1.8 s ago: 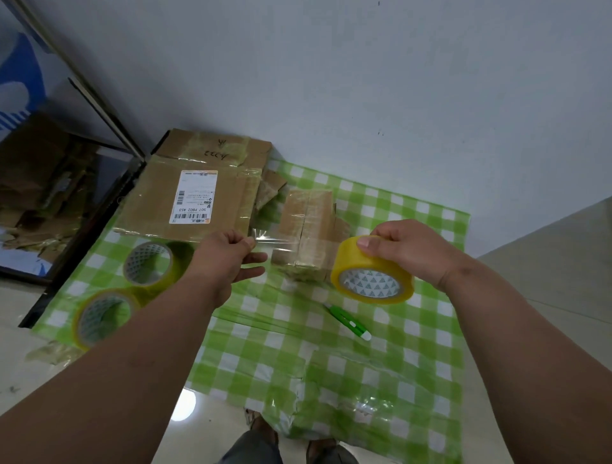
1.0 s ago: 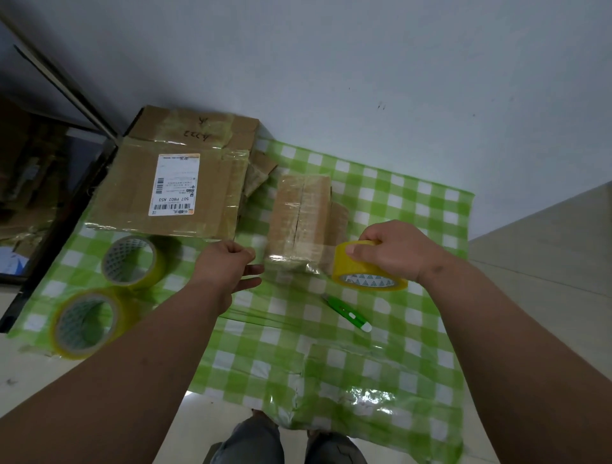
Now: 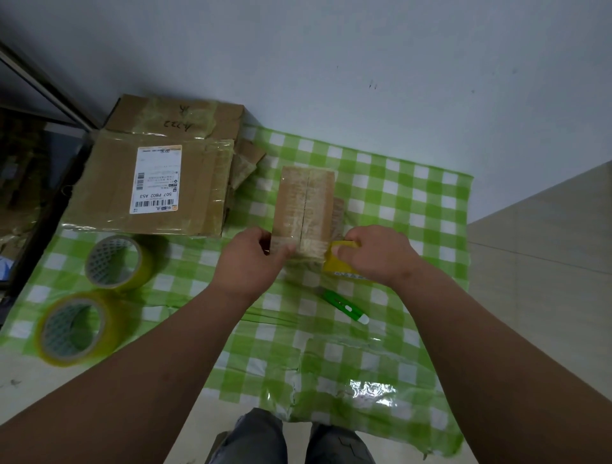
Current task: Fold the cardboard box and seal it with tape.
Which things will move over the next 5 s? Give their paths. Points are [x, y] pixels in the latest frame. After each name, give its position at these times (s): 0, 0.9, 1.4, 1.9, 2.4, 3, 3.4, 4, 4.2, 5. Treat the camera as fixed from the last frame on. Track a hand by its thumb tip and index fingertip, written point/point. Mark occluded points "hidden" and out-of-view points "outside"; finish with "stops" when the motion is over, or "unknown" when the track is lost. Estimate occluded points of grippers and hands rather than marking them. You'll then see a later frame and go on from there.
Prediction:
yellow tape roll: [342, 260] [330, 256] [330, 255] hidden hidden [334, 294] [310, 282] [303, 279] [304, 286] [294, 300]
small cardboard box: [305, 213] [310, 212] [309, 212] [305, 213] [307, 216] [326, 210] [337, 215] [345, 214] [345, 218] [338, 223]
left hand: [293, 242]/[280, 242] [283, 253]/[279, 234] [267, 250]/[280, 219] [267, 248]/[264, 222] [260, 253]/[269, 245] [271, 219]/[265, 193] [305, 247]/[296, 193] [308, 237]/[301, 197] [304, 239]/[302, 200] [306, 268]/[302, 205]
right hand: [333, 242]/[339, 242] [306, 255]/[333, 246] [313, 255]/[332, 250] [308, 254]/[331, 252] [319, 257]/[333, 251] [301, 251]/[316, 249] [303, 269]/[313, 252] [308, 281]/[300, 282] [307, 281]/[300, 284] [319, 305]/[316, 316]

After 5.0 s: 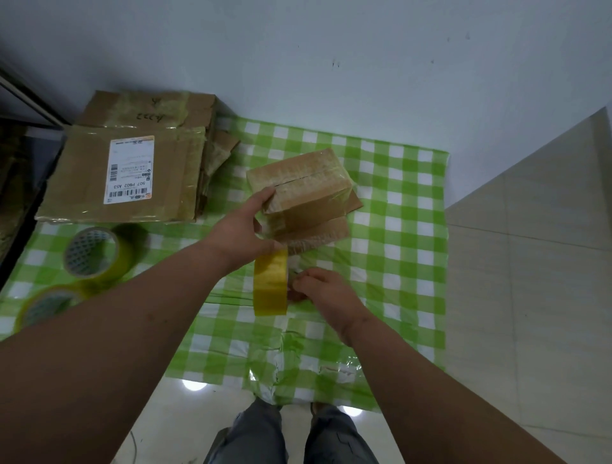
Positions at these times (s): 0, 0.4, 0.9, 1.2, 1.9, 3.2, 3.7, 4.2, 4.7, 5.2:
yellow tape roll: [271, 279] [273, 283] [278, 284] [277, 286] [277, 286] [279, 293] [278, 293] [279, 294] [282, 300] [287, 299]
green utility knife: [320, 283] [316, 280] [329, 248] [300, 231] [283, 237] [295, 235] [311, 258] [325, 279] stops
left hand: [281, 247]/[274, 185] [281, 246]/[264, 182] [284, 247]/[266, 182] [279, 244]/[267, 182] [267, 242]/[266, 184] [275, 248]/[265, 182] [279, 251]/[268, 181] [275, 253]/[265, 184] [285, 257]/[259, 204] [286, 254]/[256, 206]
right hand: [294, 282]/[292, 293] [320, 287]/[323, 275] [331, 255]/[337, 253] [301, 235]/[300, 232] [290, 237]/[280, 231] [304, 237]/[298, 233] [334, 261]/[330, 249] [284, 222]/[286, 185] [272, 218]/[285, 188] [272, 215]/[284, 183]

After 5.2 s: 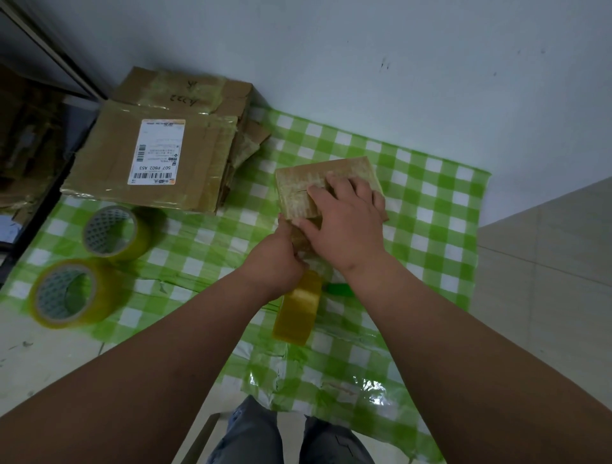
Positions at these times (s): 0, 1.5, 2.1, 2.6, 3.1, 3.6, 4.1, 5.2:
yellow tape roll: [298, 308] [262, 283] [199, 287] [237, 285] [292, 311] [388, 336] [386, 311] [332, 288]
small cardboard box: [327, 193] [321, 212] [296, 242] [309, 248] [313, 256] stops
left hand: [304, 261]/[279, 206] [249, 265]/[255, 241] [177, 254]/[188, 257] [187, 227]/[190, 234] [239, 236]/[240, 245] [243, 246]/[243, 250] [251, 243]/[254, 249] [261, 248]/[253, 240]
right hand: [295, 219]/[311, 186] [309, 231]/[347, 188] [305, 279]/[317, 232] [323, 279]/[321, 243] [306, 341]/[322, 345] [384, 317]/[404, 338] [370, 278]/[393, 299] [328, 266]/[342, 282]

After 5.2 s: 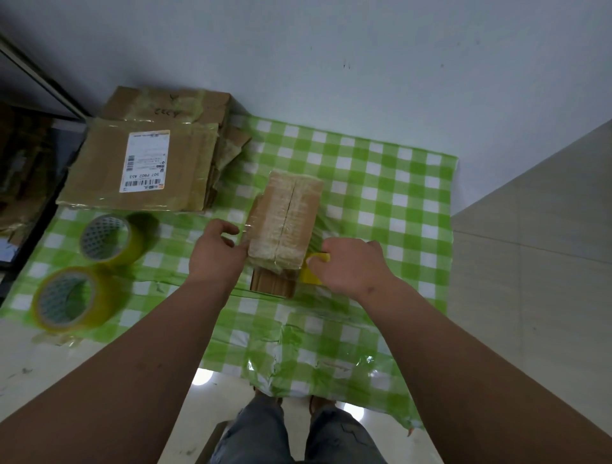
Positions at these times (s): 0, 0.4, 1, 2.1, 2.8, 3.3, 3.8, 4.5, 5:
yellow tape roll: [317, 270] [311, 264] [305, 262] [303, 259] [304, 259] [288, 277] [282, 275] [287, 308] [287, 307]
small cardboard box: [284, 225] [284, 223] [278, 222] [271, 221] [273, 222] [297, 204] [305, 204] [305, 209] [302, 211]
left hand: [248, 239]/[240, 233] [244, 253]/[253, 235] [262, 255]/[261, 244] [262, 255]/[255, 214] [259, 254]/[249, 214] [267, 210]/[257, 181] [283, 236]/[262, 179] [280, 234]/[267, 201] [287, 273]/[269, 200]
right hand: [311, 249]/[326, 264] [303, 260]/[312, 251] [285, 260]/[306, 239] [277, 257]/[302, 237] [284, 258]/[299, 255] [286, 266]/[282, 261] [286, 276]/[283, 270] [290, 293]/[289, 305] [311, 286]/[308, 290]

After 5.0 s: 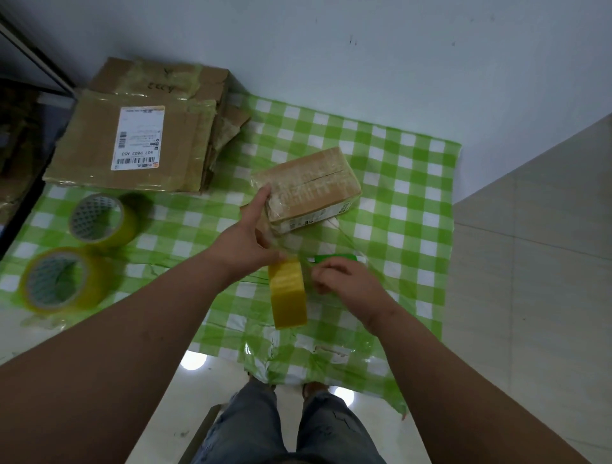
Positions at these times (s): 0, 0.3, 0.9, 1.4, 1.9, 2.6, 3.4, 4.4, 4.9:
yellow tape roll: [287, 292] [288, 289] [287, 291] [288, 288] [288, 289] [288, 291] [289, 290] [289, 281] [290, 277]
small cardboard box: [307, 191] [307, 190] [306, 188] [304, 187] [305, 184] [306, 186] [302, 184] [297, 179] [300, 175]
green utility knife: [336, 259] [330, 259] [328, 232] [294, 232] [280, 227] [334, 246] hidden hidden hidden
left hand: [287, 258]/[270, 182] [284, 253]/[266, 180] [280, 250]/[265, 177] [282, 248]/[263, 178] [282, 247]/[264, 178] [280, 252]/[264, 177] [271, 253]/[240, 189] [270, 244]/[243, 196] [284, 239]/[250, 183]
right hand: [312, 271]/[308, 275] [343, 268]/[337, 251] [340, 249]/[337, 237] [296, 242]/[295, 233] [280, 230]/[283, 227] [344, 256]/[338, 241] [280, 224]/[288, 185] [258, 210]/[284, 175] [277, 204]/[298, 167]

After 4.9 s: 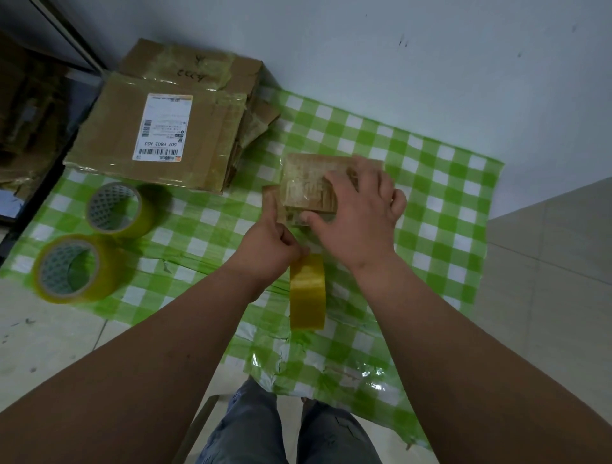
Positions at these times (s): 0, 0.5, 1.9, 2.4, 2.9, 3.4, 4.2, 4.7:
yellow tape roll: [307, 292] [308, 282] [310, 275] [310, 278] [310, 273] [303, 288] [292, 295] [272, 288]
small cardboard box: [331, 187] [331, 187] [333, 189] [331, 189] [340, 206] stops
left hand: [305, 251]/[275, 188] [308, 238]/[273, 170] [307, 236]/[294, 200] [304, 238]/[267, 186] [290, 237]/[284, 227] [283, 254]/[280, 254] [276, 252]/[287, 253] [262, 256]/[263, 260]
right hand: [302, 213]/[328, 176] [318, 212]/[353, 169] [351, 216]/[373, 185] [349, 217]/[383, 183] [366, 247]/[394, 237] [315, 260]/[341, 229] [298, 250]/[294, 262] [268, 258]/[285, 252]

